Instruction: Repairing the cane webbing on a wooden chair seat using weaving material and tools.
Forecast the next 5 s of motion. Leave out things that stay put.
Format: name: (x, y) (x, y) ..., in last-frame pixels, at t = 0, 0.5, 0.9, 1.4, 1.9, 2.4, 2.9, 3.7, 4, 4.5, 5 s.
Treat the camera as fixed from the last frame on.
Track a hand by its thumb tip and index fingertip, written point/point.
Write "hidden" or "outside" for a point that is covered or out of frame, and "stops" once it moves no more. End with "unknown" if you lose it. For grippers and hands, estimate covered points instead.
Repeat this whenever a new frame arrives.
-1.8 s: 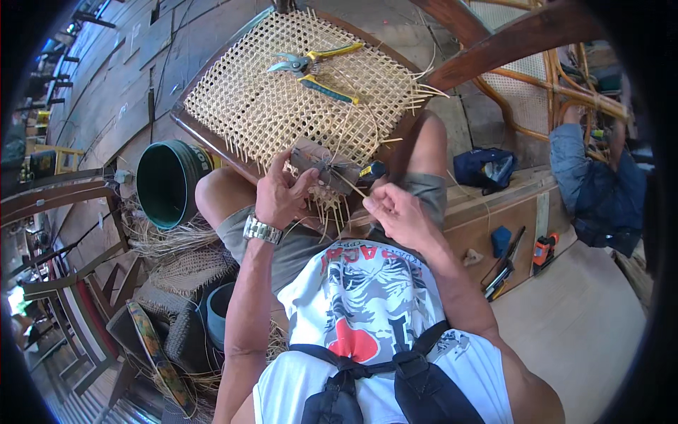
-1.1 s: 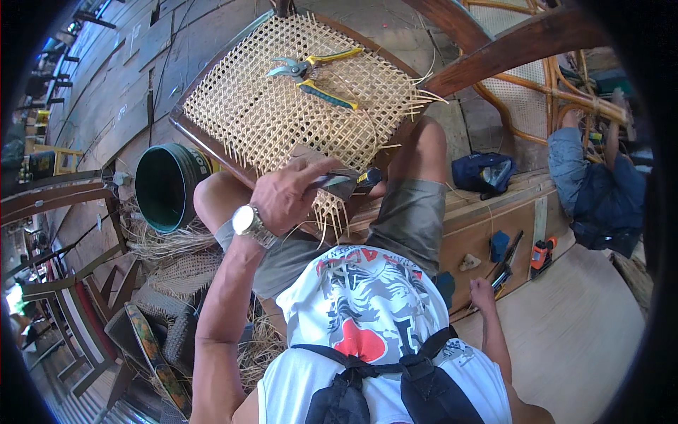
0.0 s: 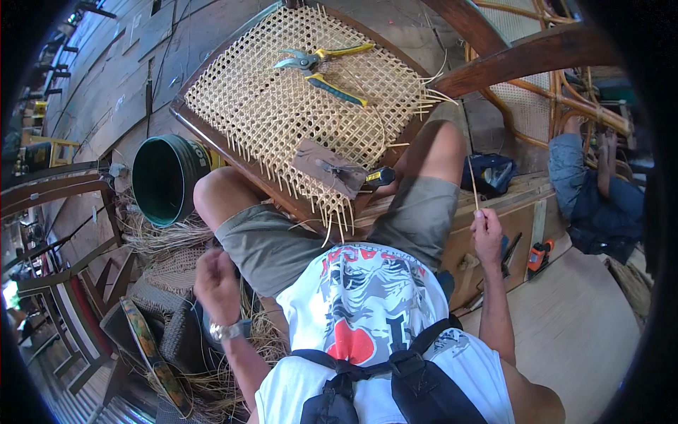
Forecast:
long thin cane strand: (474, 185) (425, 147) (433, 204) (471, 229) (330, 224) (301, 196) (331, 208) (332, 202) (325, 206) (280, 203) (327, 234)
small steel knife: hidden hidden hidden (311, 179) (291, 216) (201, 173) (285, 246) (261, 194) (253, 187) (172, 240) (188, 240)
left hand: (230, 260)/(224, 260) (245, 233)/(242, 230) (209, 269)/(201, 268) (312, 187)/(311, 171) (317, 215)/(325, 209) (220, 167)/(229, 167) (259, 235)/(288, 223) (275, 186)/(288, 178) (269, 179)/(277, 175) (184, 242)/(177, 236) (294, 206)/(303, 209)
right hand: (479, 213)/(476, 216) (441, 181)/(440, 173) (430, 158)/(427, 155) (519, 195)/(515, 178) (334, 231)/(332, 240) (377, 230)/(375, 230) (359, 224)/(357, 225) (367, 224)/(365, 226) (360, 227)/(359, 233) (310, 223)/(309, 230) (338, 227)/(336, 231)

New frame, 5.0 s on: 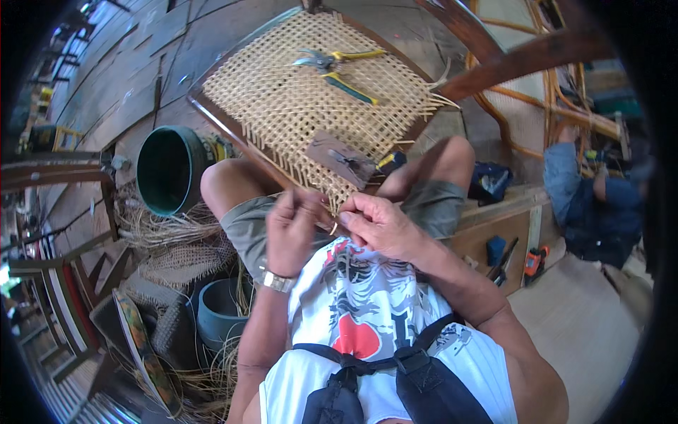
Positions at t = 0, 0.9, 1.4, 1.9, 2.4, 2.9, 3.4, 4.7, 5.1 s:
long thin cane strand: (335, 226) (304, 175) (310, 196) (329, 190) (455, 128) (338, 200) (253, 155) hidden (228, 141)
small steel knife: (190, 227) (233, 226) (125, 181) (98, 181) (119, 180) (145, 180) (176, 180) hidden (198, 176)
wooden block with sizing blades: (341, 159) (341, 159) (341, 159) (341, 159) (341, 159) (341, 159) (341, 159) (449, 305) hidden
left hand: (303, 195)/(312, 199) (252, 211)/(256, 206) (141, 173)/(149, 173) (105, 173)/(111, 175) (108, 118)/(118, 105) (276, 190)/(288, 186) (189, 167)/(195, 165) (193, 155)/(191, 140) (205, 152)/(212, 153)
right hand: (346, 219)/(343, 224) (387, 224)/(384, 227) (449, 222)/(448, 227) (489, 216)/(488, 223) (471, 161)/(465, 161) (386, 207)/(387, 211) (355, 135)/(367, 105) (456, 279)/(463, 278) (474, 174)/(493, 151)

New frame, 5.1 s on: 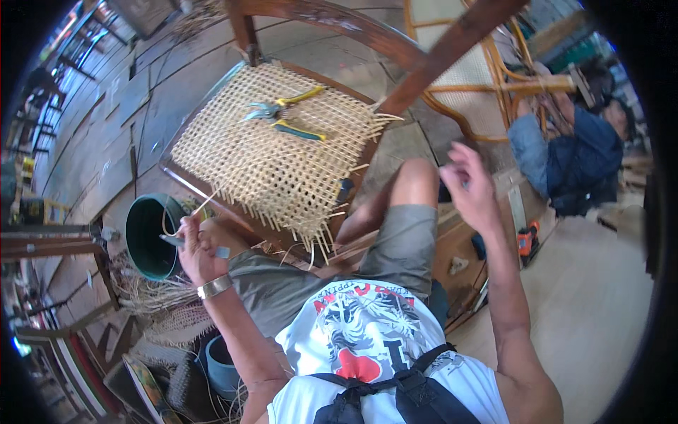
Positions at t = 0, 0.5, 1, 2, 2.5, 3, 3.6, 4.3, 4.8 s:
long thin cane strand: (201, 206) (194, 201) (178, 168) (175, 188) (283, 175) (415, 173) (437, 220) (461, 191) (450, 167)
small steel knife: (180, 243) (177, 236) (166, 201) (159, 221) hidden hidden (410, 219) (423, 211) (398, 195)
yellow and green pruning shears: (274, 112) (274, 112) (278, 158) (264, 133) (253, 101) stops
whitish lump of wax: (458, 265) (458, 265) (458, 265) (458, 265) (458, 265) (458, 265) (463, 265) (452, 193) (434, 176)
left hand: (182, 219)/(189, 219) (182, 213)/(192, 210) (168, 174)/(176, 175) (164, 197)/(170, 198) (178, 214)/(185, 213) (188, 238)/(177, 250) (421, 231)/(417, 237) (432, 216)/(420, 216) (414, 204)/(396, 210)
right hand: (441, 182)/(454, 153) (317, 139)/(301, 92) (300, 169)/(287, 159) (256, 143)/(253, 143) (236, 131)/(225, 90) (491, 161)/(496, 164) (454, 261)/(469, 257) (458, 199)/(433, 198) (429, 179)/(418, 178)

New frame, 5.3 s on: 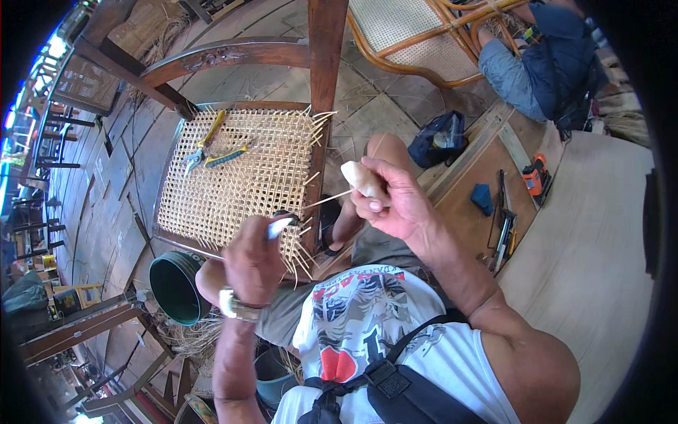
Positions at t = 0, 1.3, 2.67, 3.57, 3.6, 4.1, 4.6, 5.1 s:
long thin cane strand: (326, 199) (276, 183) hidden (293, 205) (290, 210) (164, 289) (196, 220) (203, 244)
small steel knife: (279, 227) (130, 258) hidden (177, 325) (166, 325) (145, 302) (128, 232) (208, 301)
whitish lump of wax: (363, 180) (433, 122) (427, 110) (421, 100) (439, 97) (394, 130) (213, 276) (175, 193)
left hand: (264, 236)/(261, 232) (136, 254)/(134, 262) (128, 294)/(130, 290) (197, 312)/(194, 316) (178, 318)/(176, 321) (144, 309)/(143, 304) (151, 226)/(154, 203) (210, 286)/(226, 287)
right hand: (378, 154)/(365, 173) (429, 107)/(417, 116) (449, 115)/(431, 105) (426, 94)/(421, 93) (449, 93)/(446, 90) (412, 131)/(390, 90) (199, 255)/(198, 268) (179, 173)/(183, 173)

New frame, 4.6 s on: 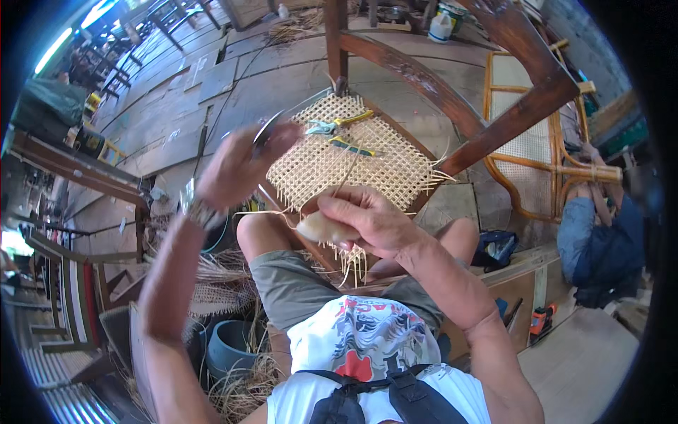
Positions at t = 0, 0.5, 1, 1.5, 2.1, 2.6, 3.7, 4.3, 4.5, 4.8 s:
long thin cane strand: (345, 176) (322, 198) (333, 253) (292, 219) (228, 162) (408, 205) (396, 215) (368, 208) (402, 218) (486, 241)
small steel knife: (267, 131) (283, 244) hidden hidden (257, 172) (246, 195) (289, 186) (320, 197) (315, 192) (332, 147)
whitish lump of wax: (322, 228) (337, 142) (526, 233) (414, 183) (384, 169) (352, 155) stops
left hand: (300, 146)/(310, 132) (301, 234)/(309, 245) (112, 267)/(113, 267) (172, 295)/(176, 295) (288, 178)/(285, 173) (265, 183)/(269, 184) (312, 172)/(315, 173) (346, 194)/(345, 198) (339, 184)/(331, 175) (336, 156)/(331, 143)
right hand: (324, 203)/(308, 212) (349, 131)/(345, 132) (535, 234)/(536, 233) (418, 192)/(418, 179) (349, 176)/(337, 181) (551, 239)/(552, 239) (493, 265)/(495, 269) (381, 216)/(381, 220) (413, 208)/(412, 212) (494, 247)/(493, 246)

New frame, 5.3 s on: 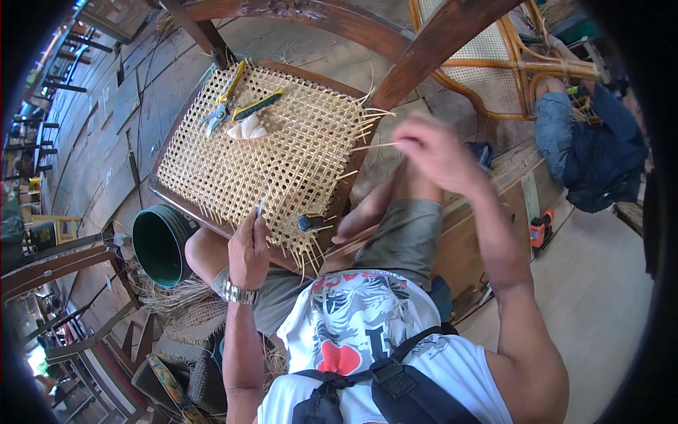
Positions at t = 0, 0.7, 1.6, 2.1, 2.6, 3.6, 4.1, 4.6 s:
long thin cane strand: (376, 145) (357, 139) (344, 151) (341, 157) (341, 155) (339, 157) (334, 157) (341, 151)
small steel knife: (260, 211) (325, 163) (322, 178) hidden hidden hidden (298, 193) hidden
left hand: (257, 216)/(257, 208) (325, 160)/(315, 166) (326, 163)/(318, 168) (335, 164)/(317, 176) (330, 158)/(313, 168) (332, 171)/(309, 176) (331, 161)/(325, 172) (335, 158)/(316, 167)
right hand: (408, 141)/(409, 140) (375, 136)/(374, 137) (354, 136)/(349, 135) (352, 142)/(346, 140) (349, 147)/(344, 144) (349, 145)/(342, 143) (346, 150)/(337, 144) (353, 141)/(348, 135)

